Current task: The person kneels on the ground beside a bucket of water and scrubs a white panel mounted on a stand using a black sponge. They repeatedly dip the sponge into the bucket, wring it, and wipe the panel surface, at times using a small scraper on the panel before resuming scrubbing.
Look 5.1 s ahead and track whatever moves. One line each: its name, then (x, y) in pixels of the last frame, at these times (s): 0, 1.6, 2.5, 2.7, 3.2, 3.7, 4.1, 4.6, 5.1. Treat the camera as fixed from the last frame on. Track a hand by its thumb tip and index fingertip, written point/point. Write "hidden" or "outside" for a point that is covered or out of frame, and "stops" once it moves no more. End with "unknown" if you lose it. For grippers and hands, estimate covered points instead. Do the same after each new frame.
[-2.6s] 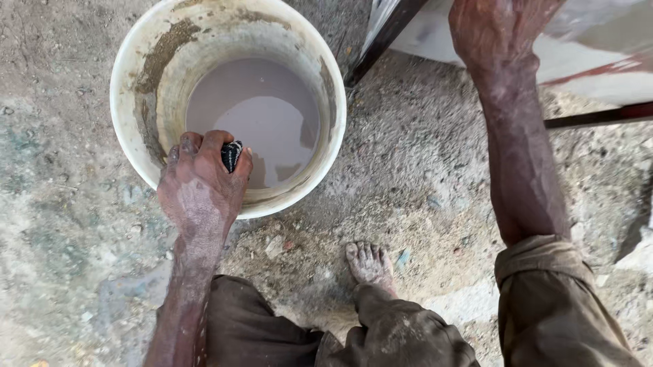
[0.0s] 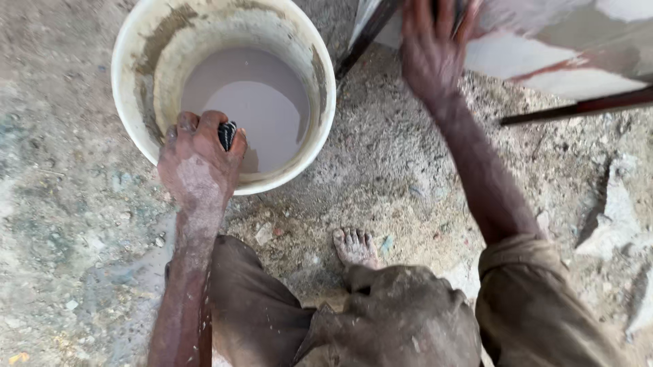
black cloth sponge: (227, 135) hidden hidden outside (424, 2) (558, 2) (395, 48) (179, 108) (200, 107)
folded gray-black sandpaper scraper: (449, 12) (387, 161) (378, 179) (378, 181) (381, 180) (378, 183) (390, 188) (370, 119) (315, 103)
left hand: (239, 134)/(219, 120) outside unknown
right hand: (412, 39)/(412, 13) (397, 169)/(391, 153) (389, 185)/(384, 170) (389, 187)/(384, 173) (391, 186)/(386, 172) (390, 189)/(385, 174) (400, 192)/(392, 177) (371, 126)/(367, 111) (250, 90)/(247, 86)

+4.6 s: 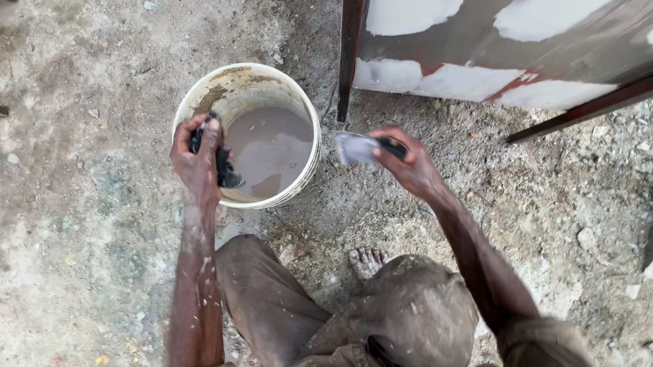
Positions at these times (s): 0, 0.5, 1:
black cloth sponge: (215, 153) (232, 152) (225, 153)
folded gray-black sandpaper scraper: (367, 149) (321, 141) (278, 134)
left hand: (219, 127)/(212, 121) (238, 144)/(232, 136) (241, 142)/(227, 137)
right hand: (368, 154)/(364, 143) (277, 140)/(275, 137) (295, 137)/(300, 133)

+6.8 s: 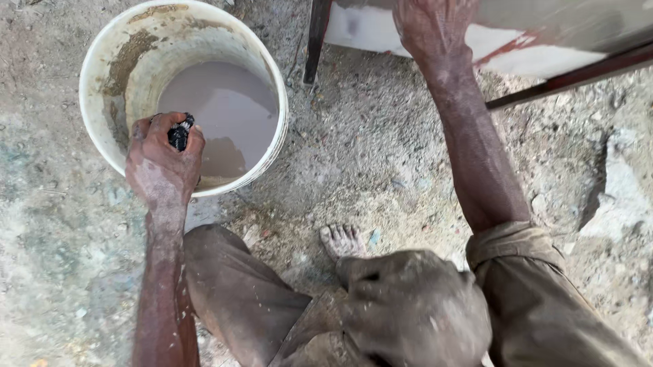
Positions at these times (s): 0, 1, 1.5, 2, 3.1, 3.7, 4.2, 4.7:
black cloth sponge: (180, 135) (187, 131) (188, 133) (196, 148) hidden outside outside (297, 60)
folded gray-black sandpaper scraper: hidden hidden hidden (454, 57) (406, 150) (392, 164) (384, 168) (381, 173)
left hand: (196, 132)/(181, 118) (200, 126)/(187, 113) (200, 128)/(187, 115) (217, 136)/(212, 124) unknown

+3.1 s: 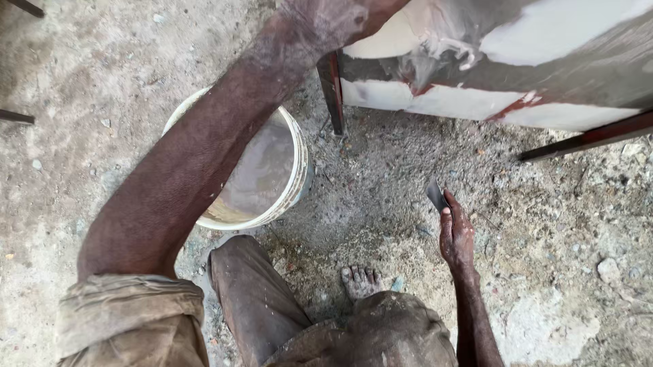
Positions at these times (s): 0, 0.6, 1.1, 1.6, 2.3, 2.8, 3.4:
black cloth sponge: hidden (373, 29) (379, 53) (325, 119) (231, 178) stops
folded gray-black sandpaper scraper: (438, 198) (424, 211) (416, 215) (412, 220) (364, 78) (365, 78) (367, 69)
right hand: (447, 208)/(449, 190) (436, 218)/(436, 203) (428, 224)/(427, 210) (421, 219)/(423, 201) (355, 74)/(382, 70) (355, 65)/(364, 61) (357, 53)/(366, 57)

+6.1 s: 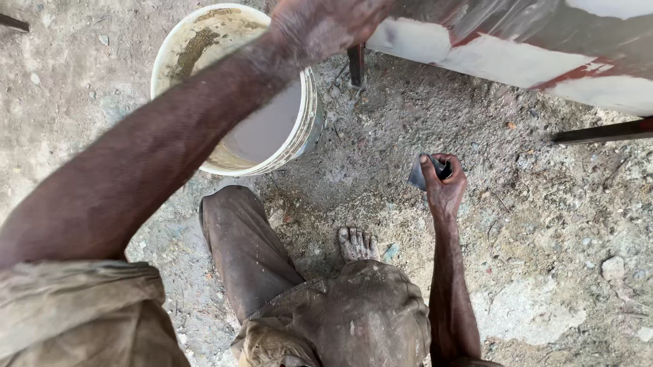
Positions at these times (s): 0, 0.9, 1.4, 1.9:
black cloth sponge: hidden (232, 139) (266, 79) hidden
folded gray-black sandpaper scraper: (426, 171) (405, 183) (417, 191) (426, 200)
left hand: (335, 22)/(368, 2) (262, 125)/(258, 122) (274, 96)/(291, 72) (439, 20)/(514, 9)
right hand: (423, 158)/(434, 160) (412, 188)/(414, 178) (418, 189)/(424, 178) (429, 194)/(435, 185)

